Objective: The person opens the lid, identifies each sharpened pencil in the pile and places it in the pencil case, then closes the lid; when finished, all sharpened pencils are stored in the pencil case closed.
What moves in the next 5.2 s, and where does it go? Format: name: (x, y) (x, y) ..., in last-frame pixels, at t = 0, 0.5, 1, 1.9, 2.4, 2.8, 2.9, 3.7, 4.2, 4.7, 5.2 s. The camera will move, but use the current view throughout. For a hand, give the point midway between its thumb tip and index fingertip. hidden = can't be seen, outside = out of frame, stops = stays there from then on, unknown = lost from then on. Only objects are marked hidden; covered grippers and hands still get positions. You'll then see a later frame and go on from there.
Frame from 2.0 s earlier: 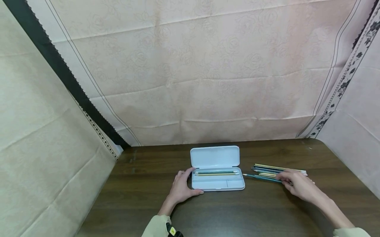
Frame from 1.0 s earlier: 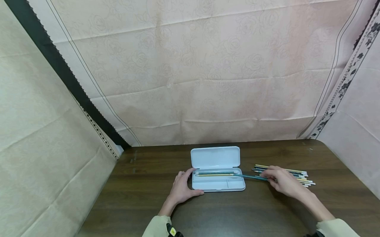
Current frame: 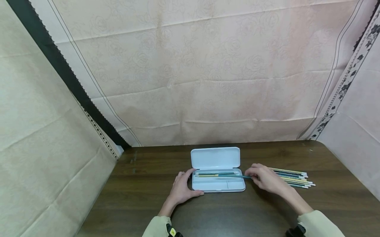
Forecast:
teal sharpened pencil: (237, 176) (230, 176) (224, 177) (218, 178) stops
right hand: (247, 178) (240, 177) (234, 177) (227, 178) (246, 175) (273, 179) (280, 182) (291, 186) stops

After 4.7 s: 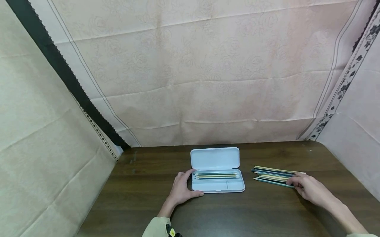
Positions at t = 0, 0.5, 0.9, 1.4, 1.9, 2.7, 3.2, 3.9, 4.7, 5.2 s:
teal sharpened pencil: (280, 184) (280, 183) (275, 181) (267, 178) (257, 177) (241, 176) (233, 176) (223, 176) (217, 179) (217, 180)
right hand: (290, 186) (289, 186) (285, 183) (276, 180) (265, 179) (250, 177) (242, 177) (233, 176) (226, 178) (229, 175)

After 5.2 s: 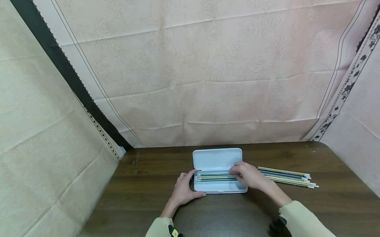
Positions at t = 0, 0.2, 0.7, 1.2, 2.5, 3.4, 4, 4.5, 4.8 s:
yellow sharpened pencil: (286, 180) (286, 180) (286, 180) (286, 180) (285, 180) (284, 178) (280, 177) (272, 175) (264, 174)
right hand: (231, 176) (244, 171) (279, 176) (294, 180) (295, 181) (294, 180) (286, 179) (278, 176) (272, 176)

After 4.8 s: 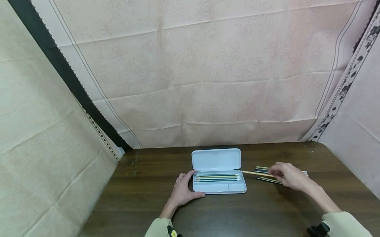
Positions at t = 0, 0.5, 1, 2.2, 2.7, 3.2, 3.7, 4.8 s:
yellow sharpened pencil: (263, 174) (250, 174) (239, 174) (221, 177) (218, 178) stops
right hand: (270, 176) (258, 175) (248, 176) (230, 177) (225, 178) (223, 179) (244, 169) (291, 176)

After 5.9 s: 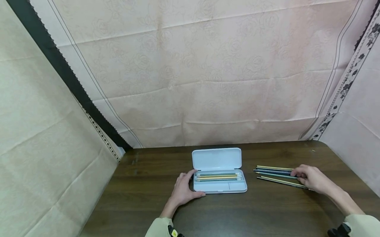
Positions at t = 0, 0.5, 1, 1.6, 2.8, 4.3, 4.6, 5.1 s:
teal sharpened pencil: (281, 176) (281, 175) (280, 174) (273, 173) (251, 171) (224, 172) (222, 172) (220, 174)
right hand: (294, 178) (294, 177) (292, 176) (284, 174) (260, 173) (236, 173) (233, 174) (230, 174)

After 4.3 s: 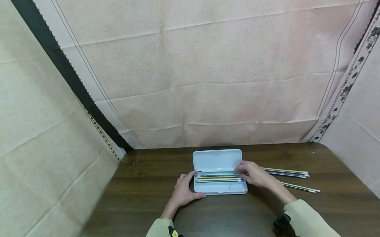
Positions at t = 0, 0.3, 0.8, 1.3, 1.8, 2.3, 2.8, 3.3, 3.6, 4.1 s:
right hand: (236, 174) (233, 175) (230, 176) (232, 174) (241, 156) (241, 151) (240, 153) (239, 154) (240, 156) (240, 160)

